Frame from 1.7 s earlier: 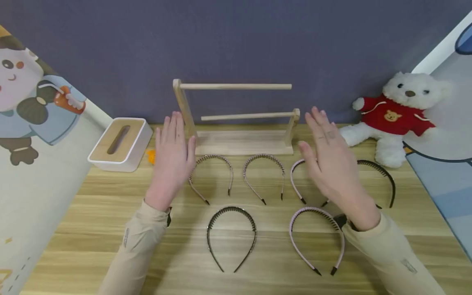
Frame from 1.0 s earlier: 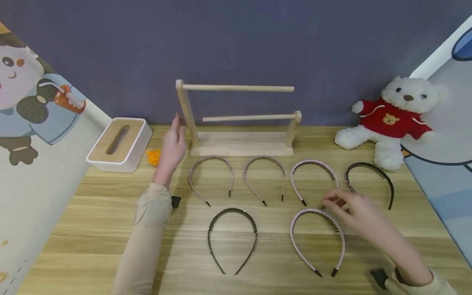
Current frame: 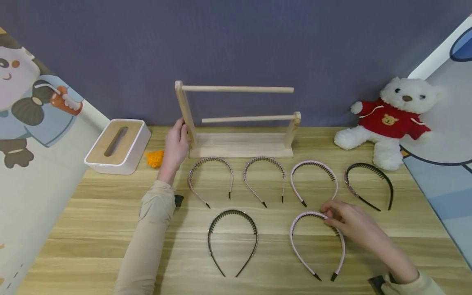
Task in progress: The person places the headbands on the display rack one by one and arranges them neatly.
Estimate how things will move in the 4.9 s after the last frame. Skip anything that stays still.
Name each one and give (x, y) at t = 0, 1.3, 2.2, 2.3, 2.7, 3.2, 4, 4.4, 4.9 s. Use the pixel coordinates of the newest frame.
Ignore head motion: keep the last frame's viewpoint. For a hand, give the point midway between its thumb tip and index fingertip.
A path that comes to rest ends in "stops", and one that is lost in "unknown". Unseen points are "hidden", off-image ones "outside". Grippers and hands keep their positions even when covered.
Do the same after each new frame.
light pink headband: (317, 240) (307, 181) (307, 129) (306, 123) (300, 107) (282, 98) (236, 97) (216, 97) (199, 97)
right hand: (325, 219) (331, 181) (324, 127) (323, 122) (315, 103) (292, 93) (240, 93) (217, 94) (198, 95)

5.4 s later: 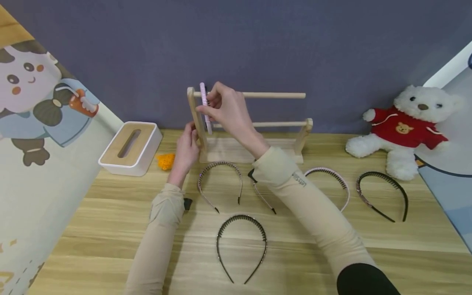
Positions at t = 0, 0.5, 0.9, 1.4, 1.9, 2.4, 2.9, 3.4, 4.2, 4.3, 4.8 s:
black headband with silver rhinestones: (241, 244) (241, 244) (241, 244) (241, 244) (241, 244) (241, 244) (242, 245) (246, 245) (249, 239) (249, 237) (257, 221)
right hand: (203, 104) (202, 103) (206, 103) (226, 133) (246, 192) (254, 219) (255, 223) (258, 223) (261, 219) (262, 216) (271, 204)

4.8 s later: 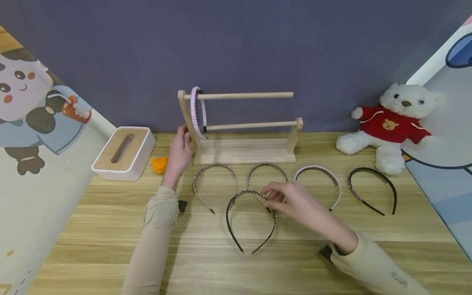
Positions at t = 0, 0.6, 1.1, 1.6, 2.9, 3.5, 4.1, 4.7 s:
black headband with silver rhinestones: (251, 218) (261, 189) (276, 162) (292, 142) (306, 113) (295, 102) (272, 100) (247, 100)
right hand: (264, 201) (277, 177) (296, 154) (314, 135) (323, 109) (309, 97) (282, 94) (254, 96)

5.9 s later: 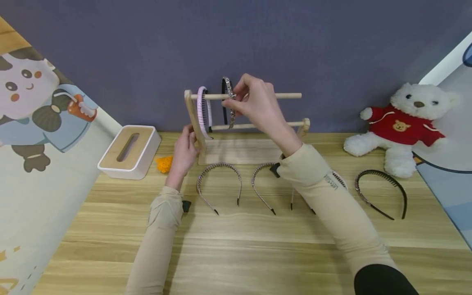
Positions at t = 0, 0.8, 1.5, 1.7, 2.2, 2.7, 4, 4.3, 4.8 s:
black headband with silver rhinestones: (228, 102) (225, 110) stops
right hand: (229, 99) (224, 108) (228, 102) (236, 99) (286, 108) (334, 133) (385, 172) (385, 174) (386, 176)

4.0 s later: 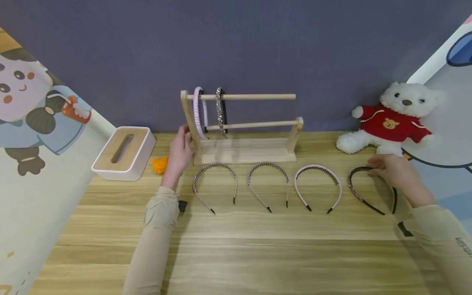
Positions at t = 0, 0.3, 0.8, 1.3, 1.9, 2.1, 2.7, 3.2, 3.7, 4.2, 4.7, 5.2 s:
black headband with pink rhinestones: (372, 188) (372, 190) (371, 191) (372, 190) (372, 184) (367, 180) (358, 167) (352, 161) (343, 153) (338, 140) (333, 126) (320, 111)
right hand: (376, 168) (376, 170) (377, 172) (380, 169) (385, 163) (385, 159) (382, 150) (378, 146) (371, 139) (361, 133) (350, 118) (335, 102)

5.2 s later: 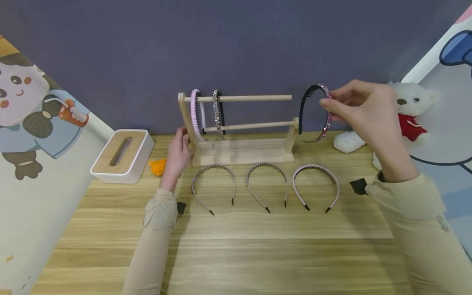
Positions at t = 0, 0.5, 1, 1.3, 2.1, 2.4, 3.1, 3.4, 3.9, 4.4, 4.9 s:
black headband with pink rhinestones: (315, 111) (295, 104) (276, 103) (264, 102) (239, 110) (238, 113) stops
right hand: (330, 102) (306, 93) (284, 94) (269, 94) (239, 102) (236, 105) (235, 105) (236, 103) (248, 103) (284, 123) (314, 144)

